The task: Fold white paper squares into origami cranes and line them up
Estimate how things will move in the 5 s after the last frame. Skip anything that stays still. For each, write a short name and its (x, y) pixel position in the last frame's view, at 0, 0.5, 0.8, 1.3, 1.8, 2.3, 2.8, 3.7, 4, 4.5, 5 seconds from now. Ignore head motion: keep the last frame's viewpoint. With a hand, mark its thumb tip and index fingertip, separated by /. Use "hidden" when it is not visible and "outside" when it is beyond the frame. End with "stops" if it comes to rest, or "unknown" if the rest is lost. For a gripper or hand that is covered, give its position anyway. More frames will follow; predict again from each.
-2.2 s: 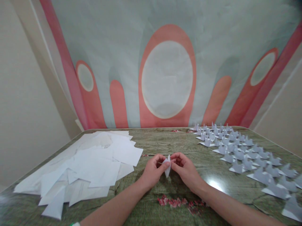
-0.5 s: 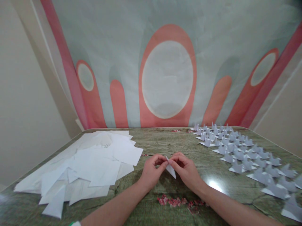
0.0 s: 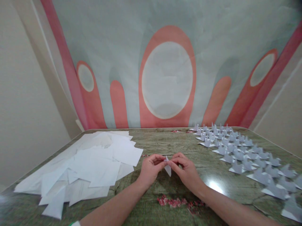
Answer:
left hand: (168, 163)/(165, 160) (167, 162)/(165, 160) (169, 163)/(165, 159) (168, 162)/(165, 157) (170, 167)/(170, 160) (169, 164)/(170, 159) (171, 166)/(172, 166) (173, 167)/(171, 168) (173, 168)/(172, 169) (173, 167)/(173, 169) (173, 165)/(171, 168)
right hand: (170, 162)/(169, 166) (171, 163)/(167, 164) (170, 162)/(169, 166) (170, 161)/(170, 166) (172, 165)/(167, 159) (172, 163)/(171, 163) (172, 162)/(171, 163) (172, 165)/(173, 165) (172, 165)/(174, 166) (172, 164)/(175, 166) (169, 164)/(171, 164)

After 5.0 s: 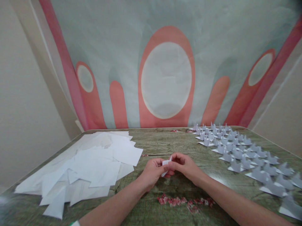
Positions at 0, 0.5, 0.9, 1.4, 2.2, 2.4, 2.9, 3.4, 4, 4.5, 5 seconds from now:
partly folded white paper crane: (166, 166) (166, 166) (167, 165) (168, 164) (168, 161) (167, 160) (168, 161) (171, 156) (172, 158) (173, 160) (168, 165)
left hand: (172, 165)/(171, 167) (174, 165)/(170, 168) (174, 166)/(170, 168) (174, 167)/(171, 166) (172, 164)/(169, 165) (171, 163)/(167, 165) (170, 161)/(166, 165) (170, 163)/(166, 154) (173, 171)/(171, 155) (172, 166)/(172, 156) (165, 158)/(167, 163)
right hand: (169, 164)/(170, 164) (169, 163)/(171, 166) (170, 162)/(171, 166) (173, 157)/(173, 164) (170, 159)/(173, 166) (170, 160)/(171, 166) (171, 161)/(171, 167) (174, 154)/(173, 160) (174, 154)/(173, 161) (174, 155)/(175, 162) (170, 161)/(173, 168)

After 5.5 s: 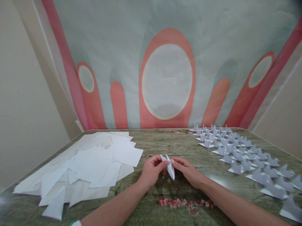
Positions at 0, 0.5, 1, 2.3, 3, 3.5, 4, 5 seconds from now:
partly folded white paper crane: (169, 167) (171, 170) (168, 167) (169, 159) (167, 158) (168, 158) (169, 158) (170, 162)
right hand: (172, 161)/(171, 169) (171, 164)/(171, 173) (171, 163)/(171, 168) (171, 162)/(170, 160) (172, 162)/(168, 162) (172, 163)/(166, 160) (171, 163)/(168, 161) (170, 162)/(166, 163)

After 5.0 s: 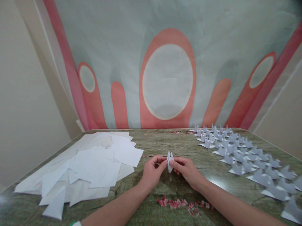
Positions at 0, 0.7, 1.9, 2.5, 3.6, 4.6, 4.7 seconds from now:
left hand: (168, 161)/(168, 161) (168, 162)/(166, 166) (169, 163)/(169, 166) (168, 163)/(169, 165) (173, 168)/(170, 173) (173, 168)/(172, 177) (173, 169)/(171, 178)
right hand: (170, 162)/(166, 164) (169, 164)/(167, 167) (167, 167)/(169, 175) (167, 167)/(170, 175) (170, 162)/(169, 168) (171, 162)/(171, 170) (171, 163)/(172, 170)

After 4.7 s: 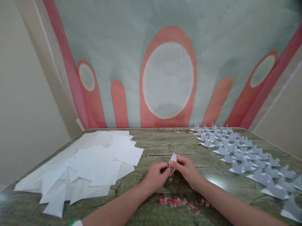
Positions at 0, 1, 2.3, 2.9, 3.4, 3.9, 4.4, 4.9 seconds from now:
partly folded white paper crane: (173, 162) (174, 167) (171, 156) (168, 165) (168, 168) stops
left hand: (173, 168)/(171, 177) (173, 167)/(171, 177) (173, 168)/(170, 169) (167, 163)/(162, 157) (171, 165)/(170, 164) (171, 166)/(172, 165) stops
right hand: (171, 162)/(172, 169) (171, 159)/(169, 167) (174, 156)/(174, 161) (171, 162)/(171, 167) (173, 160)/(171, 163) (173, 161)/(170, 160) (173, 163)/(168, 155) (173, 162)/(171, 161)

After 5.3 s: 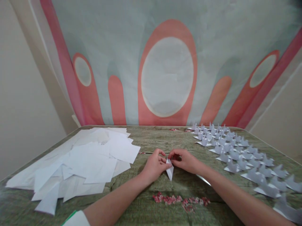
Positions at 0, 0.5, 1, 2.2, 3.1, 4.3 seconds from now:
partly folded white paper crane: (169, 169) (168, 169) (168, 168) (167, 165) (165, 165) (164, 163)
left hand: (172, 166)/(166, 156) (171, 165)/(167, 155) (171, 164)/(166, 156) (170, 160)/(166, 156) (170, 159)/(165, 155) (168, 156)/(163, 151)

